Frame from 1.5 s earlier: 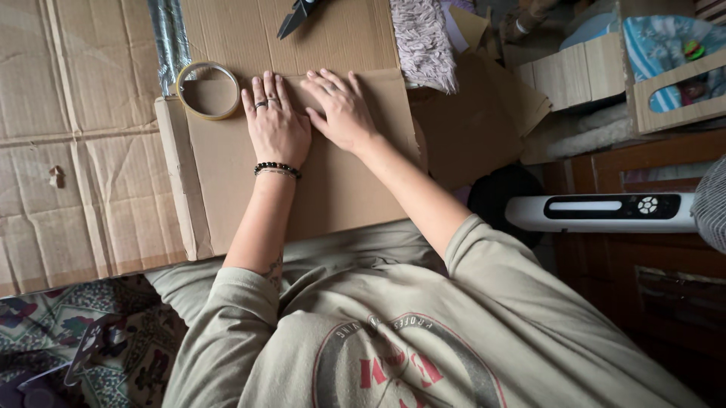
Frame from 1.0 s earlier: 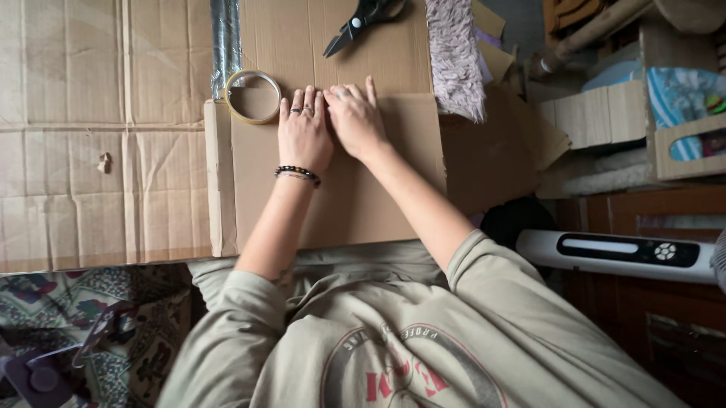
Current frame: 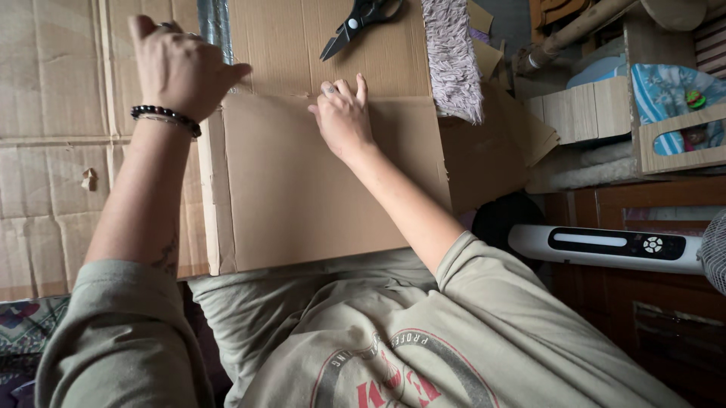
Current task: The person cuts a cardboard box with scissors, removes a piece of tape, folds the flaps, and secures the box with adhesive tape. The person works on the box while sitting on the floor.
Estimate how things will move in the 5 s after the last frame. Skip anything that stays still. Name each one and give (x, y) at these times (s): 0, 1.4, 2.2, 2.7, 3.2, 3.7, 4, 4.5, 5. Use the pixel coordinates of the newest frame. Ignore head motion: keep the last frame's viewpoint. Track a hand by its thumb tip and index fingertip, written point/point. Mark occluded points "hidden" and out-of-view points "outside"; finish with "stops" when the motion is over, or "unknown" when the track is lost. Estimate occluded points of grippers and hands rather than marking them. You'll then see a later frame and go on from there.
roll of clear yellowish tape: hidden (115, 60) (104, 56) (126, 55) (142, 56) (137, 63) (136, 65) (127, 79) (134, 91)
left hand: (239, 73)/(201, 84) (164, 95)/(155, 98) (173, 88)/(156, 95) (196, 90)/(212, 90) (212, 105)/(232, 95) (217, 104)/(228, 93) (216, 103)/(221, 93) (211, 95)/(214, 96) (193, 106)/(199, 77)
right hand: (312, 108)/(321, 108) (300, 102)/(318, 107) (302, 98)/(317, 104) (291, 100)/(314, 94) (264, 122)/(245, 95) (289, 114)/(276, 99) (291, 108)/(279, 96) (297, 113)/(292, 89) (373, 27)/outside

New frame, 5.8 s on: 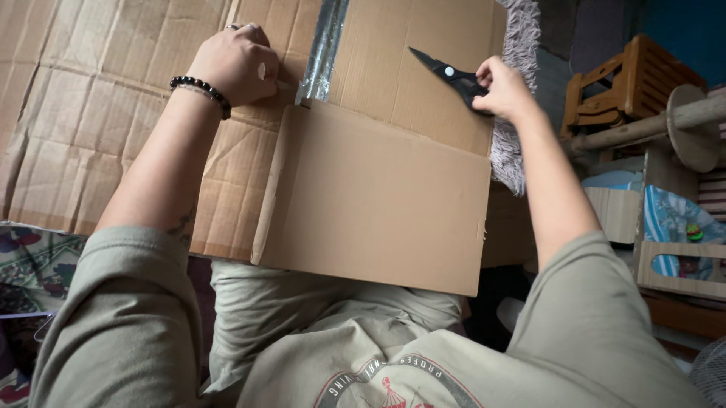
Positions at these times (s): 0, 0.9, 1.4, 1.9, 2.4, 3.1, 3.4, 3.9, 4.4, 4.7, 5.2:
roll of clear yellowish tape: (259, 70) (238, 90) (231, 86) (210, 158) (179, 264) (246, 315) (334, 306) (354, 327) (467, 263) (494, 265) (475, 271)
black-handled scissors: (457, 77) (333, 53) (330, 60) (421, 41) (430, 76) stops
flattened cardboard box: (289, 125) (289, 125) (289, 125) (289, 125) (289, 125) (289, 125) (289, 125) (289, 125) (255, 157) (255, 150) (261, 145)
right hand: (476, 98)/(480, 73) (373, 71)/(350, 30) (367, 61)/(343, 41) (429, 75)/(432, 43) (296, 133)/(290, 95) (345, 185)/(343, 161) (334, 304)/(322, 280) (371, 330)/(360, 320) (468, 268)/(467, 261) (488, 257)/(491, 252) (472, 251)/(476, 247)

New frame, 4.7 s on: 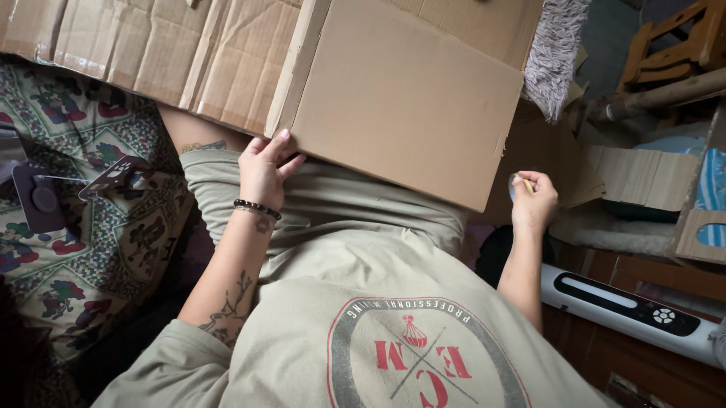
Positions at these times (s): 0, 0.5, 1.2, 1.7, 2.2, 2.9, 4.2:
roll of clear yellowish tape: (522, 187) (500, 195) (509, 171) (509, 172) (511, 174) (512, 78) (508, 77)
flattened cardboard box: (301, 34) (305, 38) (320, 4) (322, 21) (327, 22) (323, 26) (311, 28)
left hand: (283, 132)/(282, 137) (289, 134)/(285, 141) (291, 142)/(286, 143) (295, 145)/(290, 148) (305, 142)/(288, 140) (303, 145)/(281, 144) (291, 147)/(271, 149)
right hand: (517, 178)/(521, 174) (501, 174)/(505, 173) (492, 167)/(514, 162) (488, 167)/(515, 161) (493, 169)/(516, 163) (474, 83)/(493, 66) (469, 91)/(490, 63)

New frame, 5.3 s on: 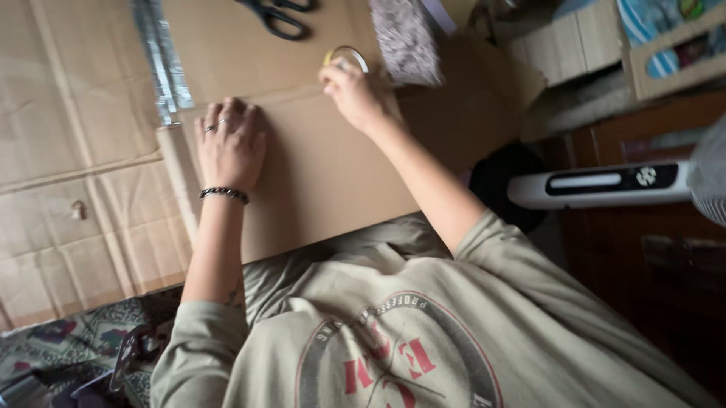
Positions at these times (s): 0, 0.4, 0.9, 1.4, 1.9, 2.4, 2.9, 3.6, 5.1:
roll of clear yellowish tape: (346, 67) (307, 112) (291, 135) (278, 133) (311, 87) (325, 63) (318, 71) (317, 76) hidden
left hand: (261, 137)/(250, 107) (255, 119)/(250, 99) (258, 137)/(260, 138) (223, 139)/(224, 139) (143, 117)/(139, 116) (145, 108)/(138, 110) (155, 112)/(149, 115) (161, 117)/(155, 122) (174, 116)/(182, 105)
right hand: (325, 88)/(321, 77) (294, 110)/(288, 110) (276, 143)/(275, 139) (255, 144)/(256, 113) (284, 65)/(310, 69) (296, 70)/(321, 62) (295, 74)/(316, 70) (297, 78)/(314, 69) (300, 79)/(313, 70)

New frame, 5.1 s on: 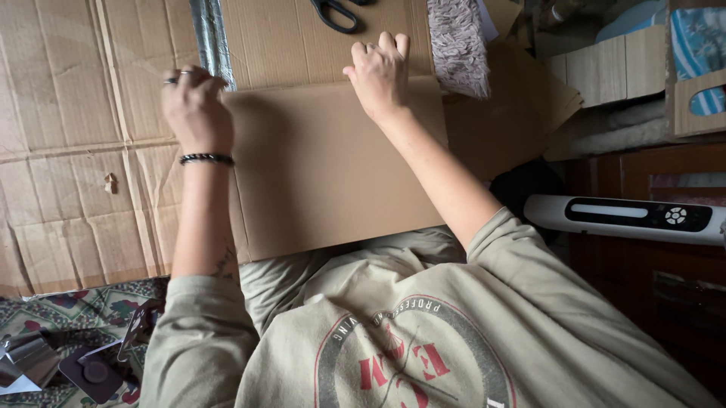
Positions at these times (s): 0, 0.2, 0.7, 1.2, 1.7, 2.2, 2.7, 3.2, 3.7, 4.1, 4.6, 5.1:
roll of clear yellowish tape: hidden hidden hidden (389, 59) (388, 59) (387, 53) (372, 63) (442, 35) (479, 46) hidden hidden hidden
left hand: (215, 91)/(225, 80) (277, 113)/(259, 77) (282, 114)/(277, 82) (282, 115)/(259, 75) (282, 114)/(270, 79) (302, 112)/(304, 83) (331, 111)/(331, 79) (330, 111)/(318, 64) (329, 108)/(322, 62) (329, 102)/(332, 77) (331, 101)/(332, 68) (355, 96)/(357, 76)
right hand: (344, 69)/(360, 61) (344, 67)/(359, 58) (342, 71)/(356, 63) (343, 74)/(358, 64) (346, 75)/(357, 67) (351, 66)/(353, 72) (361, 69)/(383, 63) (414, 48)/(438, 46) (446, 54)/(474, 51) (434, 59)/(457, 55) (438, 58)/(452, 57) (444, 53)/(448, 61)

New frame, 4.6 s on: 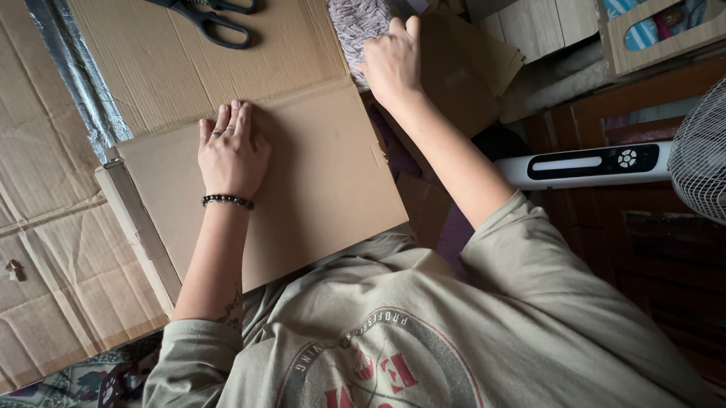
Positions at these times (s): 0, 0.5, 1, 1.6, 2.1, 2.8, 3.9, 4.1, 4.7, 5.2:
left hand: (254, 136)/(246, 102) (282, 122)/(279, 100) (286, 126)/(291, 85) (289, 122)/(298, 85) (320, 112)/(310, 81) (336, 92)/(332, 77) (343, 86)/(343, 48) (346, 80)/(346, 44) (350, 76)/(351, 39) (350, 70)/(350, 34)
right hand: (361, 62)/(374, 58) (367, 54)/(373, 62) (362, 51)/(378, 48) (366, 54)/(377, 57) (363, 49)/(369, 56) (366, 50)/(371, 55) (368, 61)/(383, 52) (374, 56)/(391, 46) (375, 46)/(407, 35) (380, 50)/(405, 44)

